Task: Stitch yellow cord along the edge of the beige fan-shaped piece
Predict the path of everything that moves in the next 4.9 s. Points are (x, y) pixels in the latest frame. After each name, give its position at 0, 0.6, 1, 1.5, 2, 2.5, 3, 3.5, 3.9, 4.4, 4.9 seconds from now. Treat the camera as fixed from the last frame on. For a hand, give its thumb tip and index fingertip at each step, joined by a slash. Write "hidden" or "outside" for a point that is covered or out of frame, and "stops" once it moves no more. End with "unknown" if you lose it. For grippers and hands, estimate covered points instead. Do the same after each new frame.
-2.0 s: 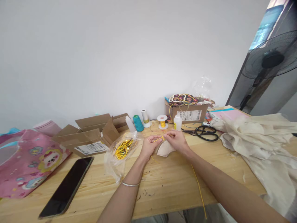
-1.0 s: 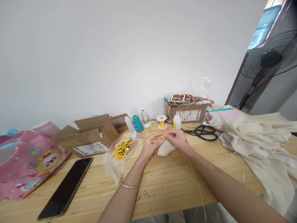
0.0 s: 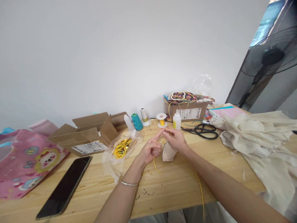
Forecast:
long yellow cord: (196, 171) (193, 167) (193, 165) (193, 165) (194, 168) (192, 169) (191, 169) stops

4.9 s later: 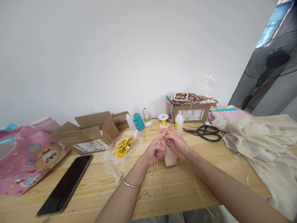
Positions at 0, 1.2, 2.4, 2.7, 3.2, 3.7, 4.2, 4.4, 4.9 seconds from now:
right hand: (165, 135)/(162, 133) (165, 133)/(161, 132) (164, 133)/(163, 139) (167, 134)/(167, 139) (164, 134)/(161, 135) (165, 137)/(164, 143) (166, 133)/(162, 134) (166, 135)/(164, 138) (165, 134)/(162, 135)

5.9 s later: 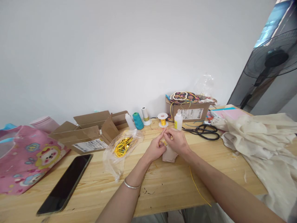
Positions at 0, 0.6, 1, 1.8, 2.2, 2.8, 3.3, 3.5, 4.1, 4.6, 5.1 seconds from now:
long yellow cord: (190, 167) (189, 162) (187, 158) stops
left hand: (163, 148)/(164, 129) (164, 146)/(163, 128) (164, 145)/(163, 128) (164, 143)/(165, 145) (163, 139)/(164, 143) (164, 141)/(164, 138) (164, 141)/(164, 140) (162, 139)/(163, 138) stops
right hand: (166, 134)/(166, 138) (166, 131)/(164, 133) (169, 129)/(166, 134) (168, 130)/(166, 130) (165, 134)/(163, 136) (164, 135)/(164, 140) (164, 133)/(165, 139) (164, 133)/(165, 139) (163, 134)/(164, 139) (165, 132)/(166, 138) (168, 135)/(162, 134)

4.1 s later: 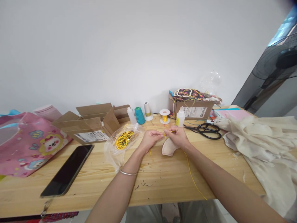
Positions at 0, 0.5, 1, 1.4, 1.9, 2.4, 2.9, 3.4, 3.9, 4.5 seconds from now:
long yellow cord: (187, 155) (186, 154) (185, 154) (187, 156) (183, 154) (184, 154) (183, 154) (183, 154) (183, 153) (179, 128)
left hand: (164, 136)/(165, 135) (164, 135)/(163, 135) (165, 134)/(164, 134) (164, 134)/(163, 136) (164, 134)/(164, 134) (163, 133)/(163, 133) (163, 133)/(161, 131) stops
right hand: (165, 130)/(165, 135) (166, 128)/(167, 134) (169, 131)/(163, 130) (165, 135)/(162, 132) (164, 133)/(164, 134) (164, 134)/(164, 134) (164, 134)/(164, 133) (165, 134)/(165, 136) (163, 134)/(165, 136) (187, 127)/(188, 131)

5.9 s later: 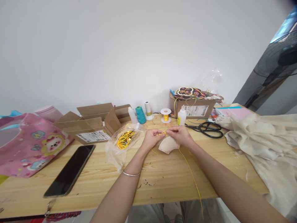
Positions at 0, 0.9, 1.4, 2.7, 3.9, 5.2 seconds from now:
right hand: (167, 131)/(165, 132) (171, 126)/(171, 127) (166, 129)/(164, 127) (166, 129)/(166, 130) stops

